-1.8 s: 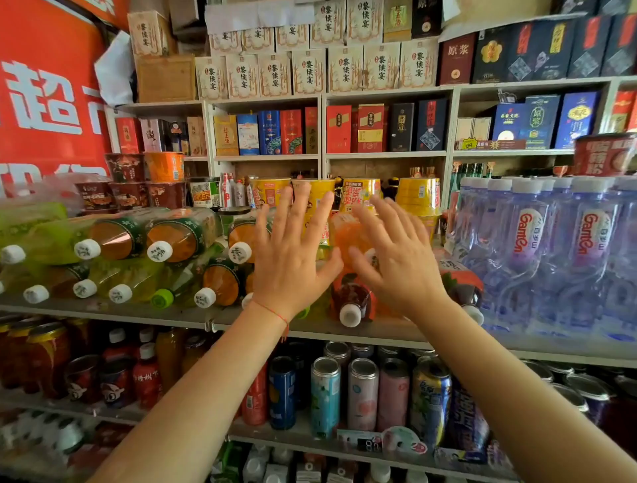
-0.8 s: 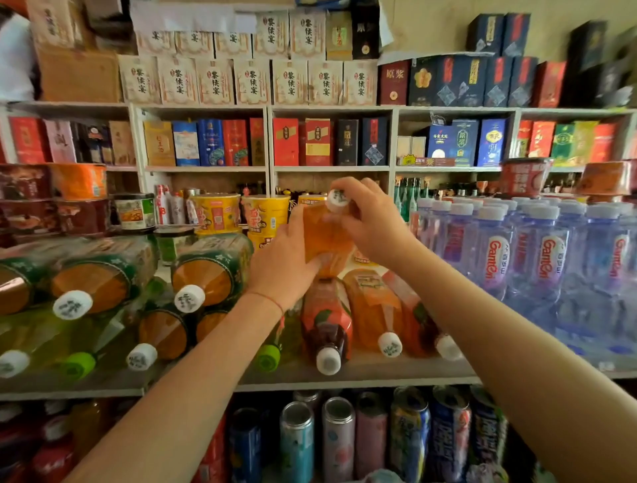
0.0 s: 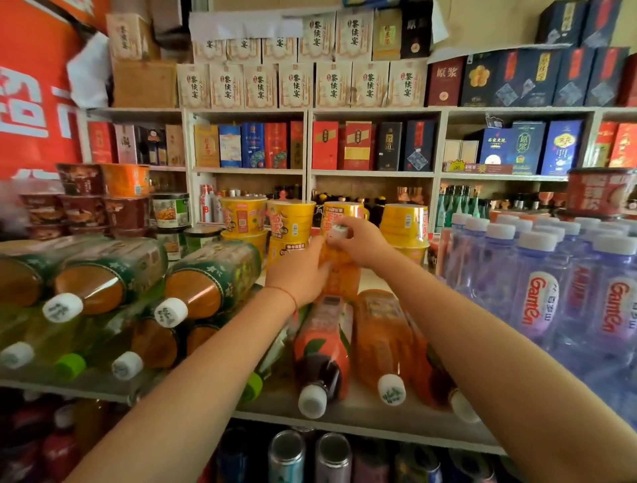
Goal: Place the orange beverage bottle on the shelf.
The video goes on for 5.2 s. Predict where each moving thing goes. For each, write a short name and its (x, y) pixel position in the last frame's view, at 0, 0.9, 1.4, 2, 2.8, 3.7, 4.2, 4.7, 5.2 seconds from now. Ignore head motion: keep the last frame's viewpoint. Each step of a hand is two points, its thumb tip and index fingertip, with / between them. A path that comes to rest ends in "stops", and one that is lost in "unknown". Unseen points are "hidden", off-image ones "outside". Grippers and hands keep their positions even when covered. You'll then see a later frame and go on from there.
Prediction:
orange drink bottle: (340, 269) (326, 264) stops
dark green label tea bottle: (211, 279) (216, 286) (230, 238) (270, 246) (273, 255) stops
dark green label tea bottle: (108, 276) (108, 276) (108, 276) (108, 276) (116, 272) (125, 256) (203, 238) (212, 256) (207, 254)
left hand: (329, 257)/(325, 233) (207, 287)/(183, 261) (214, 243)/(193, 217) (254, 259)/(253, 240) (150, 253)/(150, 247) (98, 273)/(112, 223) (186, 234)/(199, 209) (198, 266)/(207, 228) (189, 272)/(203, 273)
right hand: (329, 235)/(335, 218) (208, 327)/(185, 252) (218, 271)/(241, 216) (251, 254)/(281, 227) (154, 286)/(152, 229) (118, 268)/(129, 220) (185, 242)/(204, 205) (211, 236)/(220, 238) (213, 251)/(217, 260)

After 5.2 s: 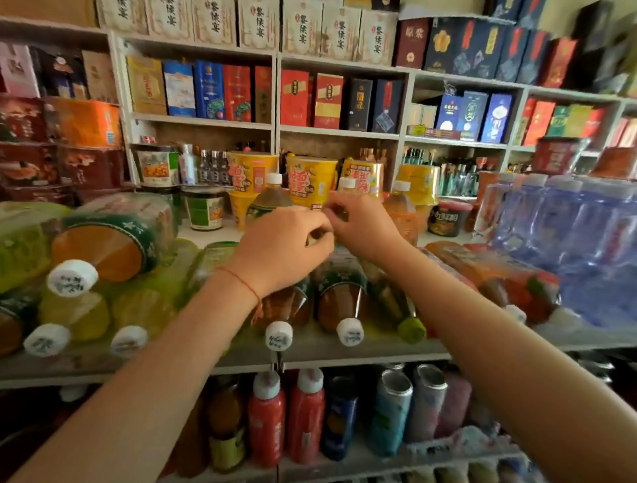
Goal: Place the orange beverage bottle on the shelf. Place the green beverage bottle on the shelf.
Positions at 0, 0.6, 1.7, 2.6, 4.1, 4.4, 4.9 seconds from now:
red label fruit tea bottle: (518, 279) (555, 300) (563, 242) (529, 259) stops
orange drink bottle: (468, 271) (468, 271) (468, 271) (476, 279) (480, 251) stops
red label fruit tea bottle: (446, 306) (446, 306) (446, 306) (446, 306) (440, 290) (447, 282) (429, 263)
left hand: (331, 231)/(333, 233) (548, 333)/(514, 278) (560, 208)/(543, 202) (490, 268)/(476, 257) (422, 273)/(412, 267) (428, 274)/(411, 269) (435, 271)/(412, 270)
right hand: (324, 209)/(324, 219) (509, 248)/(492, 249) (522, 258)/(564, 210) (491, 303)/(495, 291) (447, 351)/(435, 286) (455, 310)/(450, 253) (439, 196)/(446, 183)

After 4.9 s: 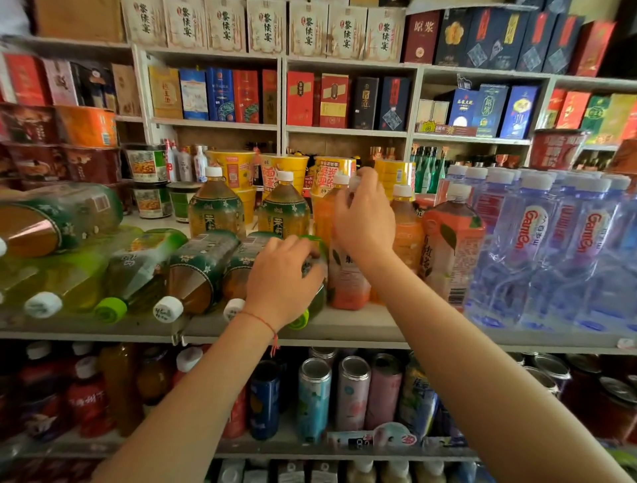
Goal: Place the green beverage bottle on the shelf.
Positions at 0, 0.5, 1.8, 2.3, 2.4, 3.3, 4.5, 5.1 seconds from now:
green tea bottle with green cap: (313, 279) (313, 279) (311, 233) (307, 242) stops
dark green label tea bottle: (245, 269) (245, 269) (245, 269) (252, 269) (249, 269) (252, 249) (257, 239) (257, 239)
dark green label tea bottle: (197, 269) (197, 269) (197, 269) (197, 269) (197, 269) (197, 269) (206, 241) (197, 228)
green tea bottle with green cap: (142, 269) (142, 269) (142, 269) (142, 269) (142, 269) (142, 269) (142, 269) (124, 262)
left hand: (321, 258)/(318, 258) (290, 267)/(282, 252) (256, 260)/(259, 260) (216, 260)/(216, 240) (217, 261)/(216, 241) (163, 237)/(177, 233) (154, 244)/(160, 253) (43, 235)/(10, 226)
right hand: (344, 186)/(358, 175) (319, 243)/(326, 215) (281, 242)/(280, 222) (222, 322)/(238, 262) (211, 315)/(240, 257) (225, 204)/(241, 178) (192, 194)/(202, 175) (95, 286)/(104, 266)

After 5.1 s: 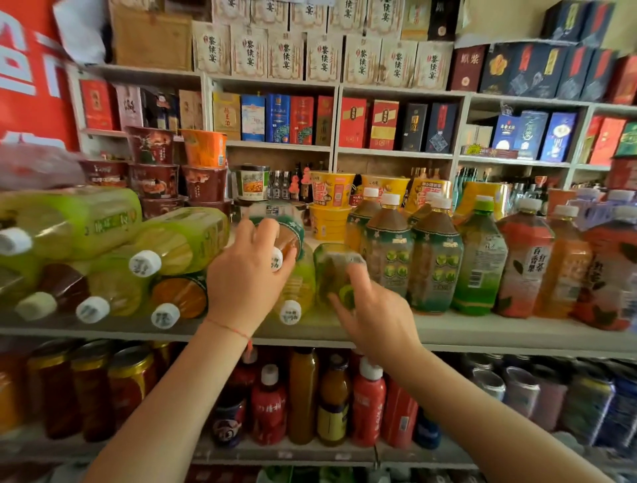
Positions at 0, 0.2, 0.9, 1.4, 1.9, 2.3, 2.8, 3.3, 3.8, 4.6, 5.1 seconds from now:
green tea bottle with green cap: (338, 274) (339, 259) stops
dark green label tea bottle: (276, 234) (273, 232) (280, 219) (269, 195) (280, 215) (289, 219) (290, 206) stops
yellow-green drink bottle: (297, 284) (297, 284) (297, 284) (297, 284) (297, 284) (297, 284) (297, 284) (289, 255) (294, 235) (262, 240) (262, 240)
yellow-green drink bottle: (243, 284) (243, 284) (243, 284) (243, 284) (243, 284) (243, 284) (243, 284) (243, 284) (243, 284) (229, 253) (251, 253)
left hand: (291, 249)/(271, 241) (295, 252)/(267, 245) (296, 219)/(270, 215) (270, 220)/(259, 208) (290, 274)/(289, 252) (290, 273)/(290, 250) (279, 323)/(289, 252) (300, 243)/(292, 227) (291, 195)/(303, 179) (184, 243)/(194, 229) (182, 271)/(150, 250)
right hand: (330, 296)/(346, 277) (339, 215)/(353, 205) (303, 226)/(290, 187) (263, 221)/(279, 176) (263, 218)/(296, 192) (281, 224)/(298, 211) (278, 239)/(270, 246) (288, 240)/(287, 215) (277, 264)/(290, 221) (229, 229)/(237, 240) (241, 194)/(254, 183)

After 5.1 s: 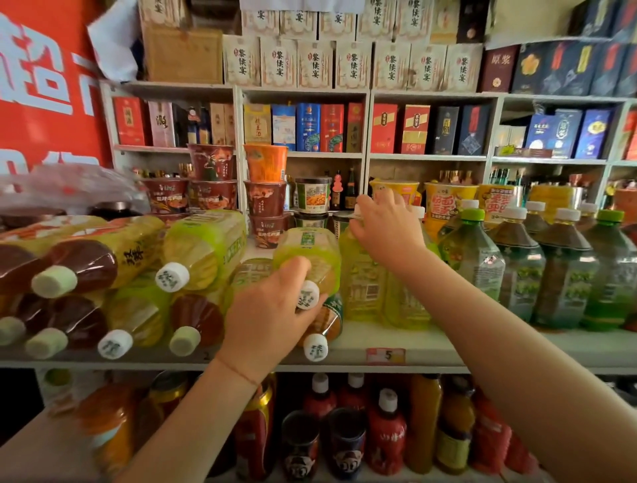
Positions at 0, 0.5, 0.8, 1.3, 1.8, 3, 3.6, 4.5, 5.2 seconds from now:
yellow-green drink bottle: (362, 274) (345, 244) stops
yellow-green drink bottle: (308, 261) (313, 242) (311, 236) (310, 237) (315, 232) (296, 226) stops
dark green label tea bottle: (323, 321) (323, 321) (323, 321) (323, 321) (323, 321) (309, 284) (365, 298) (369, 280) (369, 280)
yellow-green drink bottle: (249, 281) (249, 281) (249, 281) (249, 281) (249, 281) (249, 281) (249, 281) (242, 297) (302, 273)
left hand: (326, 299)/(302, 281) (320, 239)/(305, 227) (326, 208)/(307, 198) (323, 209)/(311, 206) (310, 217)/(312, 209) (311, 305)/(300, 258) (347, 299)/(347, 295) (216, 266)/(185, 214) (227, 259)/(214, 215)
right hand: (358, 214)/(365, 201) (334, 265)/(332, 229) (325, 239)/(324, 210) (314, 247)/(315, 228) (309, 253)/(310, 232) (312, 220)/(318, 233) (353, 239)/(344, 230) (218, 314)/(247, 270) (282, 228)/(307, 215)

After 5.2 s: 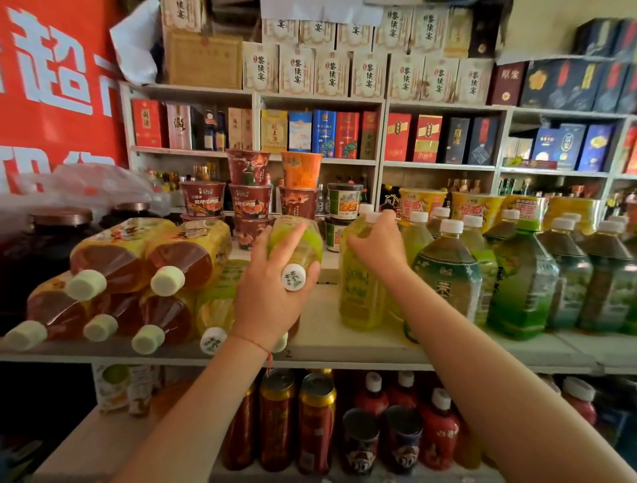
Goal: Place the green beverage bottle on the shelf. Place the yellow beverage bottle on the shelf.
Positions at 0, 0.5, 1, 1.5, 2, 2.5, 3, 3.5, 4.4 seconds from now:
yellow-green drink bottle: (364, 277) (373, 296) (376, 257) (376, 257) (376, 257) (376, 257) (376, 257) (376, 257) hidden
yellow-green drink bottle: (295, 249) (342, 263) (326, 267) (335, 266) (325, 245) stops
yellow label lemon tea bottle: (284, 329) (284, 329) (284, 329) (284, 329) (279, 302) (304, 277) (346, 282) (342, 271) (364, 270)
left hand: (316, 263)/(302, 222) (353, 261)/(345, 233) (343, 228)/(324, 224) (339, 246)/(319, 224) (267, 280)/(276, 265) (304, 312)/(288, 238) (360, 316)/(334, 289) (337, 311)/(324, 270) (342, 311)/(343, 288)
right hand: (347, 234)/(369, 222) (369, 248)/(370, 211) (318, 283)/(346, 231) (338, 302)/(343, 245) (267, 349)/(279, 273) (306, 265)/(314, 239) (350, 211)/(355, 195) (326, 295)/(395, 252) (354, 282)/(384, 240)

